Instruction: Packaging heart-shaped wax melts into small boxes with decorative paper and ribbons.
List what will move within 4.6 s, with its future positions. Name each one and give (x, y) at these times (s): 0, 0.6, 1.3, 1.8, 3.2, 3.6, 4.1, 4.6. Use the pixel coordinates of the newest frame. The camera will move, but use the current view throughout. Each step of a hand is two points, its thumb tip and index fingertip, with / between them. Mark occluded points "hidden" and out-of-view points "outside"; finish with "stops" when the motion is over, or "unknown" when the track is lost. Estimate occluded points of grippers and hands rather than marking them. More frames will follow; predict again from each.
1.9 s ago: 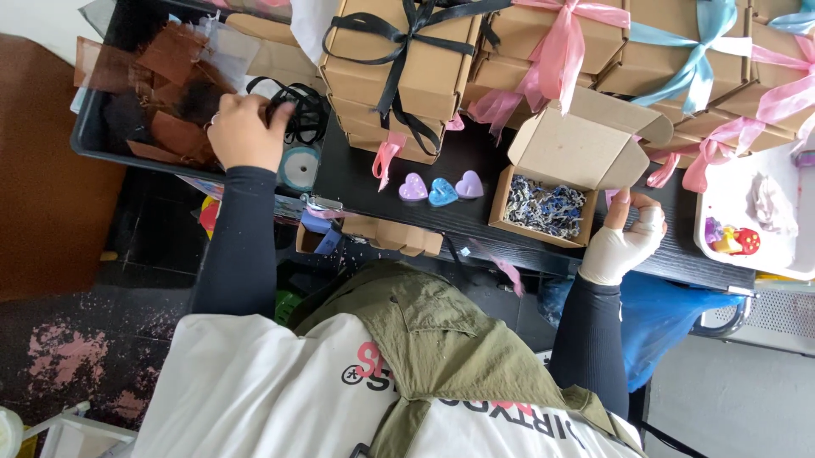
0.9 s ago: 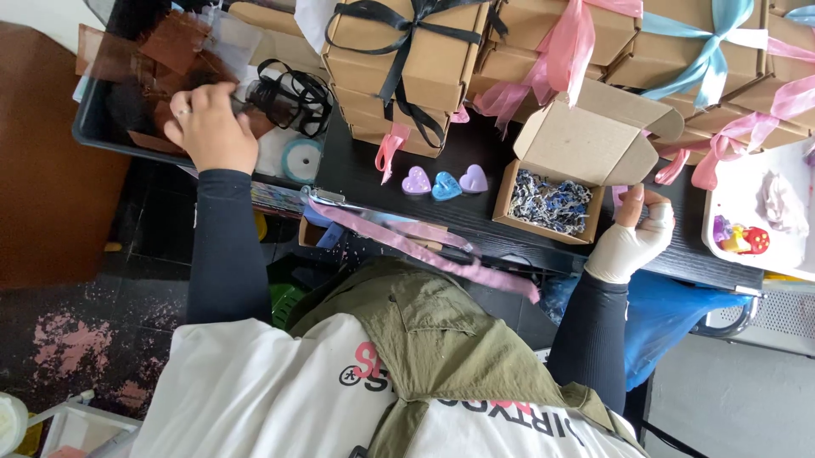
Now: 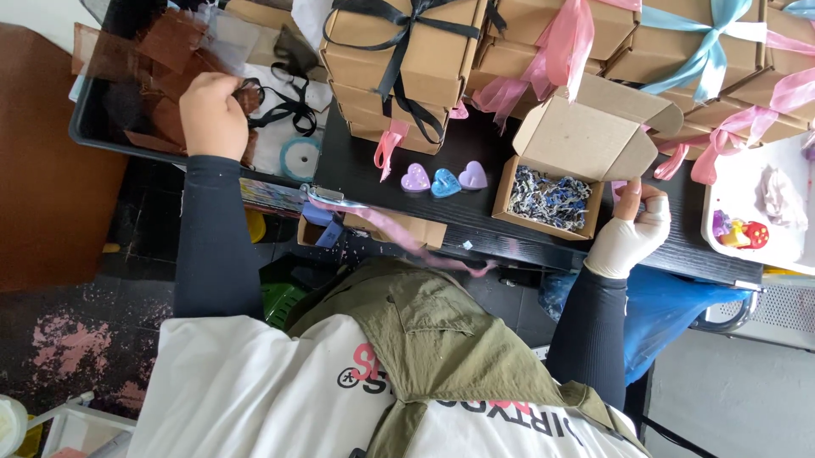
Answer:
brown organza pouch: hidden hidden hidden hidden hidden (232, 138) (244, 148) (388, 273)
black organza pouch: (246, 95) (253, 74) (262, 68) stops
left hand: (222, 90)/(233, 75) (232, 87)/(226, 80) (162, 73)/(164, 47) (193, 64)/(237, 49) (151, 71)/(151, 73) (250, 146)/(213, 138) (231, 132)/(220, 139) (394, 243)/(377, 251)
right hand: (635, 180)/(626, 192) (636, 181)/(626, 193) (635, 182)/(624, 192) (638, 180)/(626, 193) (634, 179)/(621, 192) (636, 182)/(622, 195) (641, 190)/(625, 203) (496, 285)/(506, 264)

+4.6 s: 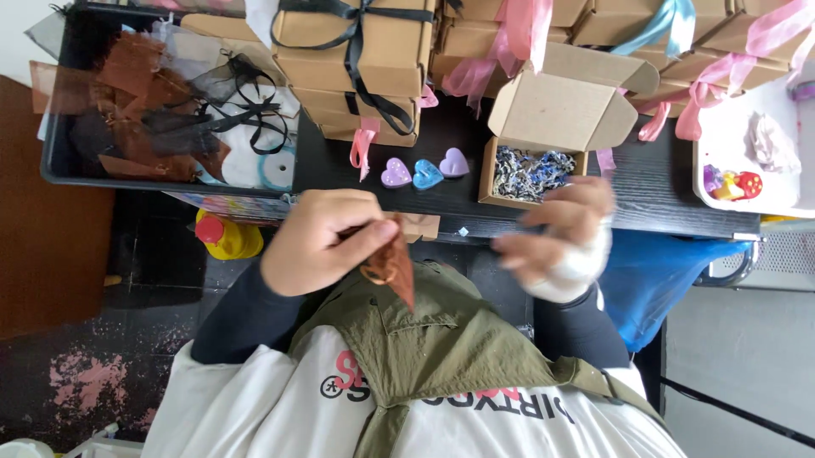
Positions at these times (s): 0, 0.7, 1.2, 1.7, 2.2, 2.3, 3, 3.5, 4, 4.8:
plain lavender heart wax melt: (453, 164) (453, 164) (456, 155) (460, 144) (491, 234) (494, 237) (483, 237) (501, 273) (492, 281) (582, 210)
brown organza pouch: (391, 261) (513, 295) (457, 228) (441, 227) (485, 240) (490, 242) (507, 251) (532, 275) (516, 281) (601, 205)
left hand: (393, 230)/(376, 240) (471, 285)/(513, 241) (460, 246)/(452, 220) (442, 237)/(431, 210) (479, 249)/(477, 217) (488, 255)/(486, 220) (517, 270)/(495, 229) (516, 249)/(502, 251) (479, 222)/(499, 242) (530, 204)/(513, 182)
right hand: (501, 256)/(508, 234) (515, 294)/(553, 288) (483, 177)/(458, 139) (473, 166)/(474, 125) (492, 277)/(506, 217) (492, 283)/(507, 224) (502, 276)/(520, 259) (534, 281)/(548, 272) (559, 321)/(591, 301) (577, 191)/(580, 183)

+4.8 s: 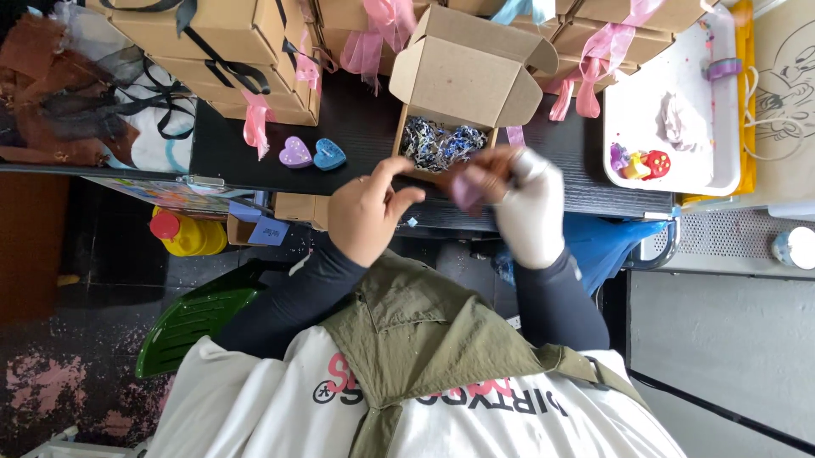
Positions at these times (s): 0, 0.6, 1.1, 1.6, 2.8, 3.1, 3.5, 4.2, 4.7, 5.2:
plain lavender heart wax melt: (466, 192) (459, 159) stops
blue heart wax melt: (329, 155) (329, 155) (340, 155) (438, 224) (469, 246) (471, 255) (507, 276) (455, 274) (441, 248) (439, 246)
brown organza pouch: (469, 184) (467, 145) (467, 153) stops
brown organza pouch: hidden hidden hidden hidden (425, 214) (429, 224) (406, 259) (400, 275) (395, 273) (394, 265)
left hand: (420, 189)/(407, 167) (405, 182)/(397, 162) (360, 169)/(336, 140) (444, 255)/(447, 193) (360, 201)/(356, 181) (409, 229)/(385, 194) (381, 227)/(370, 223) (407, 267)/(424, 269) (407, 265)/(414, 264) (394, 217)/(399, 194)
right hand: (469, 174)/(473, 166) (455, 152)/(471, 124) (498, 191)/(523, 173) (447, 248)/(427, 196) (456, 274)/(458, 226) (464, 283)/(460, 233) (507, 311)/(486, 265) (446, 316)/(462, 243) (433, 300)/(444, 232) (420, 275)/(433, 226)

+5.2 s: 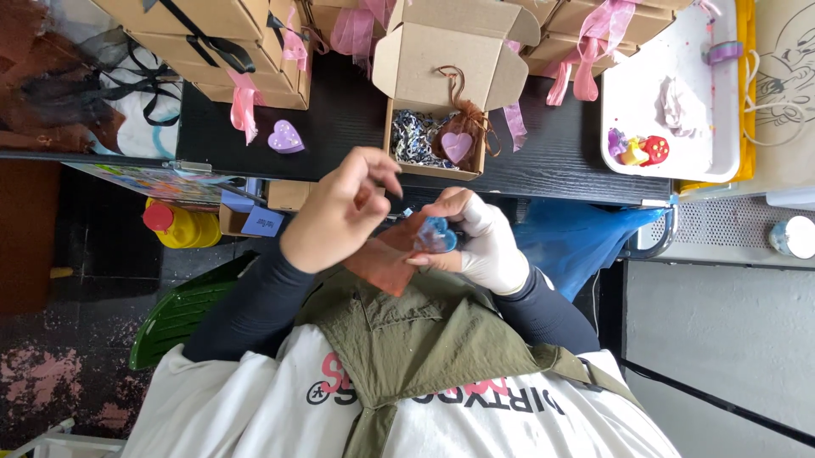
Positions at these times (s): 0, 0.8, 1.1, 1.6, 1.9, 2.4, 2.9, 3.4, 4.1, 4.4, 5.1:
blue heart wax melt: (436, 237) (413, 257) (406, 264) (406, 250) (408, 244) (398, 215) (411, 212) (451, 148) (453, 144) (452, 151) (444, 157)
brown organza pouch: (391, 257) (411, 249) (415, 247) (425, 236) (431, 241) (423, 209) (413, 210) (450, 148) (455, 139) (453, 147) (448, 152)
left hand: (390, 207)/(396, 185) (409, 241)/(433, 233) (405, 225)/(431, 225) (432, 268)/(440, 232) (426, 261)/(425, 234) (422, 225)/(404, 174) (430, 220)/(409, 173) (411, 183)/(416, 170) (399, 181)/(416, 173) (397, 180)/(415, 172) (404, 181)/(416, 169)
right hand: (417, 267)/(430, 218) (430, 277)/(433, 242) (437, 260)/(441, 243) (468, 222)/(477, 221) (549, 208)/(538, 230) (487, 200)/(526, 182) (414, 230)/(418, 191) (458, 156)/(453, 126) (452, 151)/(451, 121) (453, 157)/(454, 126) (436, 168)/(440, 153)

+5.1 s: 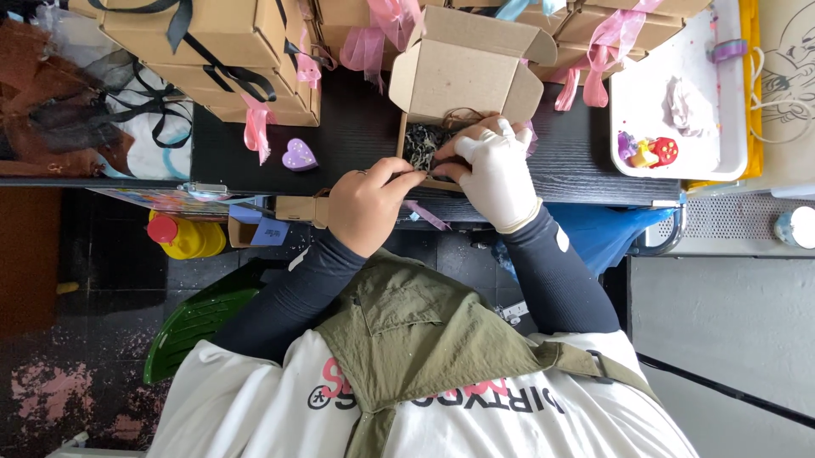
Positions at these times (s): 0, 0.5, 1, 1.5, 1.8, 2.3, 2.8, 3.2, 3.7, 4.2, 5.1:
speckled purple heart wax melt: (298, 156) (304, 157) (420, 221) (472, 241) (462, 248) (449, 241) (458, 272) (490, 290) (464, 295) (468, 258) (411, 269)
brown organza pouch: hidden hidden hidden (394, 218) (399, 187) (396, 221) (406, 278) (410, 290) (421, 284) (416, 240) (414, 247)
left hand: (407, 186)/(419, 174) (338, 167)/(294, 131) (437, 254)/(427, 189) (376, 180)/(405, 156) (361, 178)/(383, 130) (343, 216)/(394, 159) (389, 226)/(408, 237) (399, 222)/(414, 234) (413, 323)/(460, 298) (422, 258)/(419, 224) (425, 248)/(425, 227)
right hand: (439, 172)/(442, 157) (495, 165)/(505, 159) (451, 226)/(431, 170) (467, 271)/(455, 220) (444, 289)/(439, 235) (431, 269)/(434, 213) (460, 306)/(435, 257) (520, 328)/(475, 283) (460, 311)/(435, 288) (448, 299)/(464, 230) (433, 256)/(442, 244)

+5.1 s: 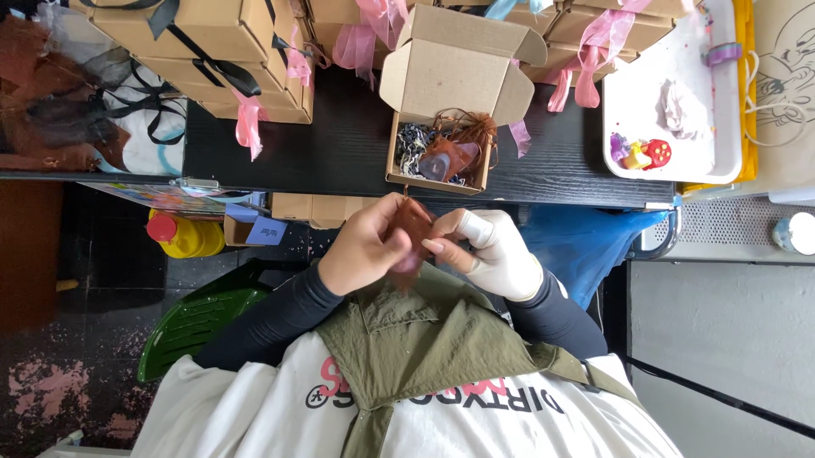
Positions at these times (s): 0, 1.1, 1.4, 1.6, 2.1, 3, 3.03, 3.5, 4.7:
small cardboard box with shredded paper: (444, 127) (444, 127) (444, 127) (444, 127) (444, 127) (443, 133) (443, 133) (441, 131) (447, 161)
blue heart wax melt: (434, 167) (434, 167) (434, 167) (434, 167) (434, 167) (432, 172) (432, 172) (431, 170) (438, 187)
speckled purple heart wax melt: (405, 261) (409, 222) (436, 153) (428, 137) (411, 146) (416, 154) (415, 153) (414, 155) (411, 170)
brown organza pouch: (472, 135) (472, 135) hidden hidden hidden (471, 141) (471, 141) (470, 138) (472, 154)
brown organza pouch: (409, 242) (419, 217) (448, 147) (431, 132) (412, 136) (414, 148) (414, 148) (412, 148) (412, 165)
left hand: (420, 242)/(421, 222) (387, 176)/(392, 174) (411, 178)/(398, 167) (414, 185)/(405, 178) (401, 186)/(385, 159) (417, 199)/(396, 130) (417, 198)/(395, 129) (407, 186)/(399, 143) (426, 215)/(392, 123)
right hand: (428, 250)/(437, 239) (402, 247)/(412, 208) (446, 159)/(453, 133) (429, 139)/(435, 120) (420, 153)/(436, 113) (472, 147)/(530, 117) (471, 148)/(534, 113) (464, 148)/(503, 101) (526, 199)/(490, 129)

